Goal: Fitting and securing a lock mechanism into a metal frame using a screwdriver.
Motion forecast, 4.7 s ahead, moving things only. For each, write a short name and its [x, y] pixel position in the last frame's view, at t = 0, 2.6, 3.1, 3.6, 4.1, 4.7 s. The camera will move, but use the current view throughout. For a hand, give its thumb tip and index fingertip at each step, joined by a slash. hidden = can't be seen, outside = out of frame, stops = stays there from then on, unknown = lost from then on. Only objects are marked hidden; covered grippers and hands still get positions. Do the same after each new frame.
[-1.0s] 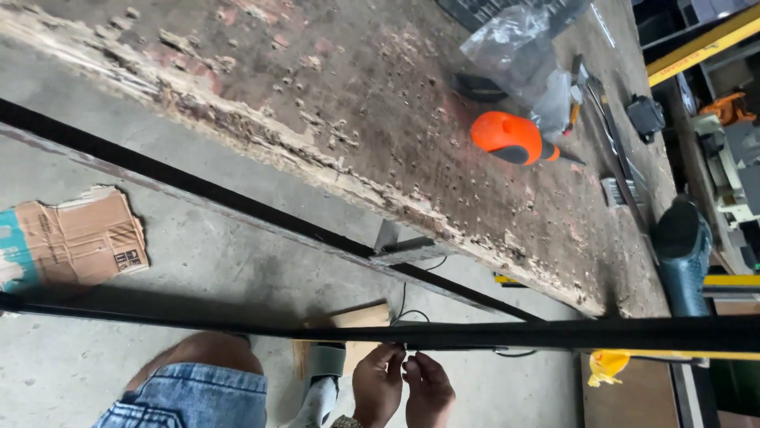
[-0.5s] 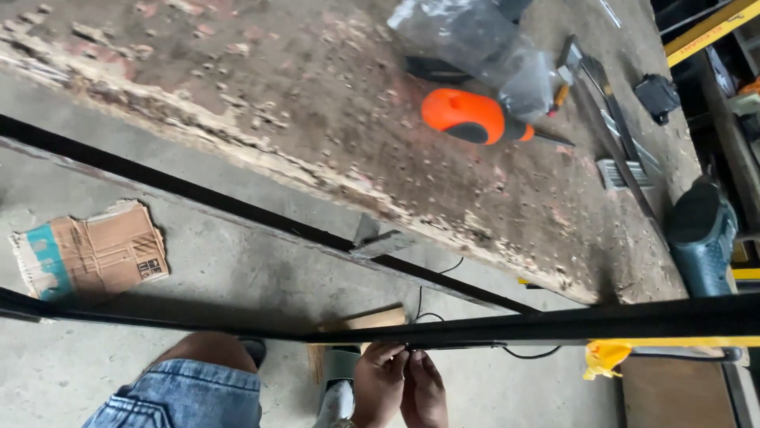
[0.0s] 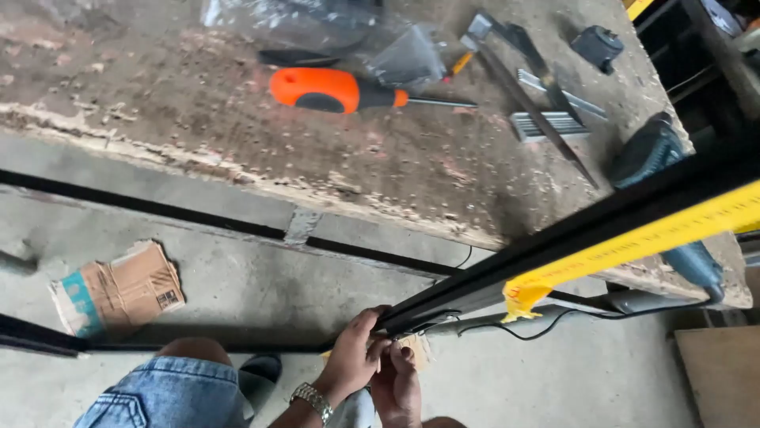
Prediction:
black aluminum frame with yellow tape: [463, 292] [339, 316] [295, 275] outside hidden outside
black flush lock mechanism: [416, 325] hidden [377, 353] outside hidden outside
left hand: [384, 339]/[389, 309] [364, 342]/[352, 318] [427, 373]/[399, 339] outside unknown
right hand: [395, 346]/[397, 354] [394, 335]/[390, 324] [399, 372]/[400, 349] outside unknown

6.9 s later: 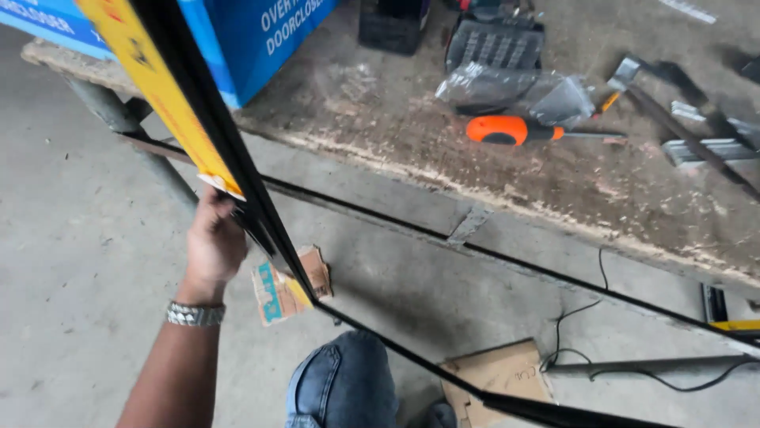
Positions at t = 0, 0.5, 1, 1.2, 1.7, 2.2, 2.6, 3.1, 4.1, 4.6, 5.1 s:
black aluminum frame with yellow tape: [243, 196] [175, 190] [258, 222] [357, 182] [381, 175] [373, 154] [380, 159] [368, 162] [348, 166] [349, 167] [364, 161]
black flush lock mechanism: [253, 232] [275, 251] [294, 268] [349, 282] [366, 269] [360, 263] [367, 256] [373, 257] [368, 257] [368, 252] [378, 247]
left hand: [230, 209]/[236, 169] [140, 184]/[173, 161] [261, 238]/[270, 218] [341, 256]/[348, 235] [366, 240]/[372, 223] [353, 235]/[352, 217] [355, 247]/[355, 245] [362, 251]/[361, 245] [364, 256]/[363, 254] [366, 253]/[361, 250] [370, 248]/[371, 241]

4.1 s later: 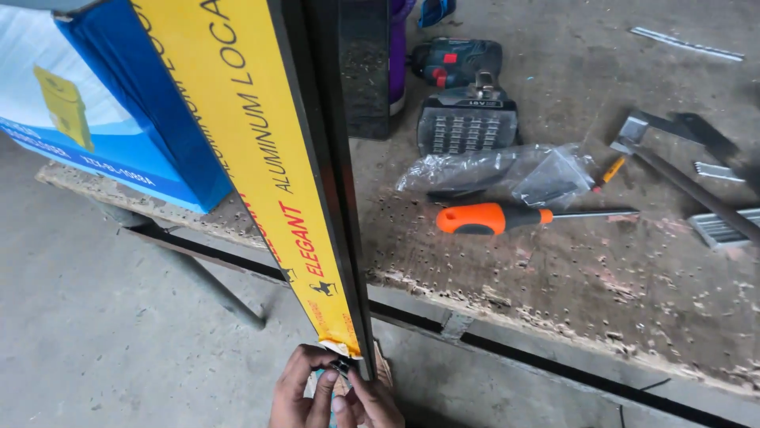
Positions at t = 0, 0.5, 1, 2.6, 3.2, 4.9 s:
black aluminum frame with yellow tape: [321, 262] [322, 262] [336, 256] [410, 238] stops
orange and black screwdriver: [517, 218] [517, 218] [517, 218] hidden [386, 383] [479, 385]
black flush lock mechanism: [341, 367] [341, 361] [350, 357] [341, 356] [328, 354] [321, 356]
left hand: [332, 369]/[336, 363] [338, 362]/[334, 358] [342, 356]/[343, 348] [333, 349]/[340, 342] [331, 349]/[336, 343] [336, 353]/[330, 342]
right hand: [341, 401]/[346, 372] [345, 376]/[347, 357] [357, 368]/[356, 354] unknown

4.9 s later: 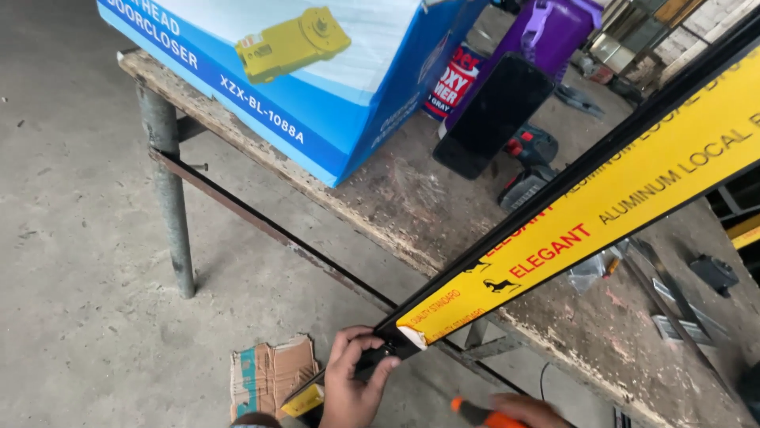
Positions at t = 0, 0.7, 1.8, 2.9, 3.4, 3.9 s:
black aluminum frame with yellow tape: [493, 279] [482, 280] [469, 281] [488, 282] [487, 304] [498, 304]
orange and black screwdriver: [473, 413] hidden [434, 405] [462, 402] [442, 385] hidden
left hand: [396, 360]/[382, 347] [390, 357]/[381, 350] [386, 356]/[375, 326] [383, 350]/[386, 324] [383, 353]/[370, 334] [384, 352]/[373, 342]

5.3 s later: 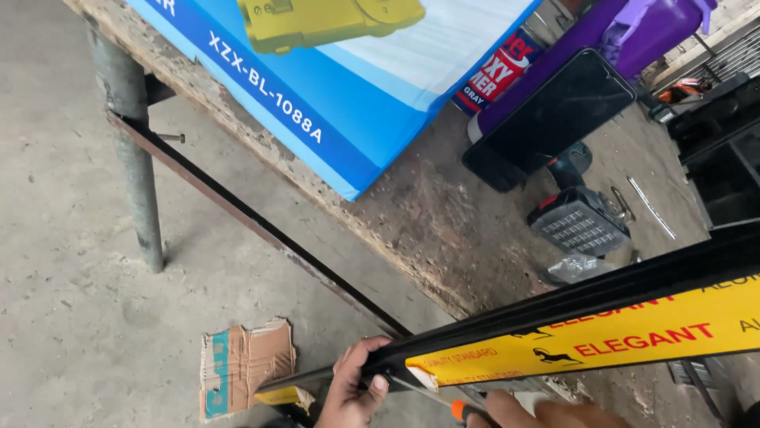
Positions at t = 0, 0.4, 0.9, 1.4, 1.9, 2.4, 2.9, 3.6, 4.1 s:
black aluminum frame with yellow tape: [522, 345] [540, 316] [536, 333] [562, 305] [512, 307] [466, 292] [382, 252] [405, 272] [430, 275]
orange and black screwdriver: [461, 410] [439, 380] [441, 397] [518, 383] [593, 370] [665, 357] [649, 357] [711, 377] outside
black flush lock mechanism: [375, 373] [374, 371] [378, 368] [379, 372] [381, 373] [387, 385] [407, 392] [388, 398] [384, 395]
left hand: [384, 369]/[388, 341] [383, 367]/[390, 335] [385, 363]/[391, 332] [380, 368]/[386, 339] [375, 374]/[378, 336] [386, 378]/[378, 367] [396, 382]/[394, 378] [386, 370]/[374, 366] [389, 373]/[390, 334]
right hand: outside/[486, 418] [463, 424]/[469, 408] outside/[465, 418] outside/[468, 415] outside [654, 369]/[679, 367] [645, 367]/[663, 361] [717, 399]/[728, 396] outside

